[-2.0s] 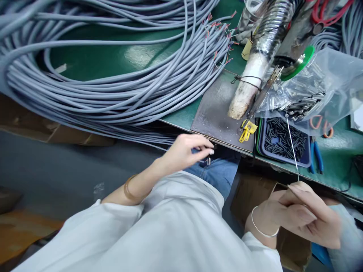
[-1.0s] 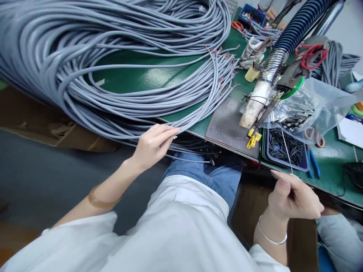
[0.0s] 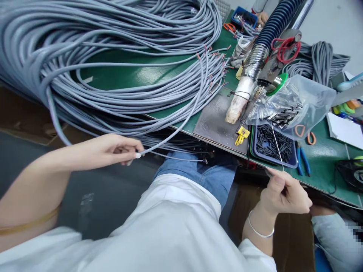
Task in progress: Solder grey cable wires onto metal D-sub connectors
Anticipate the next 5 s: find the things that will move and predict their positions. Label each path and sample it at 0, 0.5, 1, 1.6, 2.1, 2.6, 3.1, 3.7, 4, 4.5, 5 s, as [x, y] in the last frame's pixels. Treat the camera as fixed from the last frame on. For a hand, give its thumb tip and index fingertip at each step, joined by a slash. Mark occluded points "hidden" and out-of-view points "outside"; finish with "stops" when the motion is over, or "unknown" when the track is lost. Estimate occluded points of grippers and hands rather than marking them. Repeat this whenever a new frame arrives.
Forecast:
grey cable with stripped coloured wires: [171, 118] [186, 135] [206, 94] [230, 176] [235, 149] [232, 151] [230, 151] [229, 151] stops
thin solder wire: [277, 147] [278, 150] [275, 150] [269, 144] [258, 135] stops
right hand: [276, 175]/[269, 168] [277, 179]/[270, 171] [275, 180]/[268, 171] [281, 178]/[271, 167] [246, 152]/[242, 152] [239, 154]/[236, 154] [243, 152]/[242, 149] [238, 153]/[235, 156] [236, 154]/[234, 155] [236, 156]/[235, 150] [233, 156]/[231, 150]

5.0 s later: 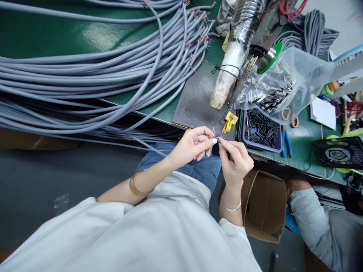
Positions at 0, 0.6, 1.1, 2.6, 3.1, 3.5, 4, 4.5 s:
grey cable with stripped coloured wires: [214, 139] [212, 138] [213, 140] [193, 137] [163, 103] [153, 89] [214, 154] [213, 143]
metal D-sub connector: hidden hidden hidden hidden hidden hidden [246, 146] [221, 140]
left hand: [219, 140]/[212, 140] [216, 140]/[209, 141] [217, 142]/[213, 141] [201, 138]/[191, 141] [167, 95]/[161, 97] [161, 82]/[152, 82] [222, 159]/[219, 158] [221, 148]/[219, 147]
right hand: [221, 146]/[218, 140] [220, 145]/[218, 137] [218, 145]/[216, 146] [274, 122]/[278, 120] [252, 88]/[261, 104] [251, 94]/[259, 93] [250, 141]/[262, 126] [226, 138]/[230, 142]

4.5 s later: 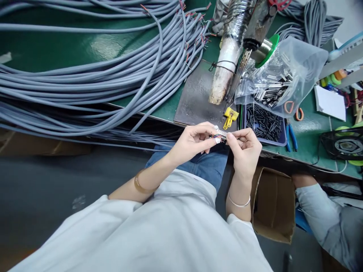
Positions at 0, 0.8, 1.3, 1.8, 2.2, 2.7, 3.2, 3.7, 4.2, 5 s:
grey cable with stripped coloured wires: [213, 138] [211, 135] [210, 131] [211, 124] [211, 121] stops
metal D-sub connector: [222, 134] [220, 131] [221, 129] [224, 124] [224, 120] [225, 118] [225, 116] [225, 120] [224, 117] [224, 115]
thin solder wire: [254, 117] [252, 111] [253, 117] [251, 110] [255, 110] [257, 106] [255, 104] [254, 107] [254, 106] [254, 103]
left hand: [222, 142]/[220, 142] [218, 138]/[215, 138] [218, 134]/[215, 135] [221, 125]/[214, 128] [222, 121]/[214, 124] [221, 122]/[216, 124] [221, 119]/[217, 121] [220, 122]/[216, 124] [217, 120]/[216, 122] [218, 118]/[218, 121]
right hand: [226, 133]/[230, 137] [245, 136]/[235, 129] [229, 139]/[231, 138] [228, 132]/[230, 134] [227, 128]/[228, 131] [226, 126]/[226, 127] [227, 123]/[227, 124] [227, 127]/[229, 130] [225, 126]/[226, 128] [224, 123]/[225, 124]

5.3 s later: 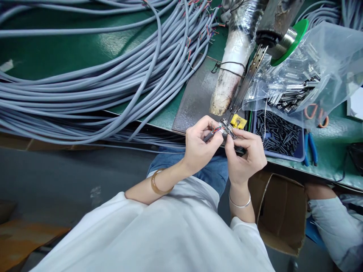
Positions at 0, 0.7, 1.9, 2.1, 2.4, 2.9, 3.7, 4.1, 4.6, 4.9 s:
grey cable with stripped coloured wires: [212, 134] [213, 134] [209, 151] [210, 151] [211, 151] [210, 144] [214, 134] stops
metal D-sub connector: [228, 128] [227, 129] [216, 156] [216, 154] [218, 154] [223, 147] [228, 129] [229, 126] [227, 130] [227, 128]
thin solder wire: [265, 121] [265, 120] [263, 140] [266, 143] [261, 140] [255, 137] [261, 124] [262, 119] stops
left hand: [221, 131]/[219, 133] [220, 133]/[219, 136] [222, 155]/[214, 149] [222, 155]/[213, 150] [222, 156]/[213, 151] [218, 147]/[210, 143] [225, 134]/[216, 134] [223, 130]/[217, 131] [226, 134]/[216, 134] [224, 134]/[216, 133]
right hand: [229, 137]/[230, 144] [226, 138]/[226, 143] [244, 164]/[239, 160] [236, 162]/[234, 158] [229, 156]/[229, 157] [231, 159]/[236, 161] [230, 142]/[231, 146] [230, 137]/[231, 140] [231, 140]/[232, 145] [229, 140]/[229, 144]

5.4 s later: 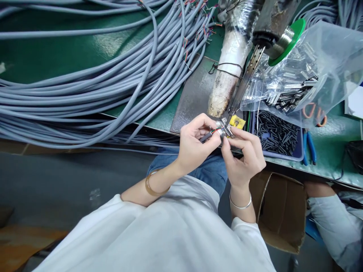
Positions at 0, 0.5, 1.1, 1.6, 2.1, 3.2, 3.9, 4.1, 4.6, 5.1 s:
grey cable with stripped coloured wires: [210, 134] [211, 144] [215, 155] [213, 157] [214, 158] [215, 162] [216, 153] stops
metal D-sub connector: [226, 128] [232, 140] [228, 152] [225, 153] [226, 154] [225, 160] [226, 150] [227, 151] [224, 157] [224, 158]
thin solder wire: [258, 119] [253, 130] [253, 130] [253, 130] [253, 130] hidden hidden hidden hidden hidden
left hand: [222, 133]/[216, 133] [220, 147]/[220, 134] [221, 162]/[219, 155] [219, 160]/[219, 156] [221, 163]/[220, 159] [221, 171]/[220, 160] [221, 159]/[218, 155] [221, 159]/[220, 156] [224, 163]/[220, 159] [224, 164]/[217, 157]
right hand: [225, 140]/[226, 142] [231, 148]/[234, 154] [228, 157]/[226, 155] [224, 162]/[220, 160] [225, 161]/[221, 159] [223, 158]/[226, 161] [230, 157]/[230, 152] [224, 159]/[224, 153] [226, 159]/[224, 162] [230, 161]/[230, 153]

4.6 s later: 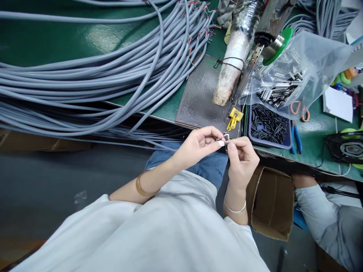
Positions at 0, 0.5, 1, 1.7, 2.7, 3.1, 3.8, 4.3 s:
grey cable with stripped coloured wires: [218, 141] [218, 141] [218, 143] [219, 148] [218, 143] [216, 136] [214, 125] [216, 119]
metal D-sub connector: [227, 141] [227, 142] [224, 145] [228, 150] [232, 141] [224, 130] [223, 122] [226, 115]
thin solder wire: hidden hidden hidden hidden hidden [248, 126] [246, 110] [248, 104]
left hand: [228, 145]/[223, 144] [228, 147]/[220, 142] [226, 148]/[221, 145] [230, 150]/[222, 146] [225, 146]/[221, 144] [225, 139]/[216, 139] [223, 129]/[214, 128] [223, 122]/[217, 121]
right hand: [229, 144]/[226, 147] [232, 145]/[232, 138] [227, 145]/[226, 150] [238, 146]/[234, 154] [231, 147]/[230, 134] [261, 148]/[259, 137] [227, 136]/[228, 137] [229, 127]/[231, 128]

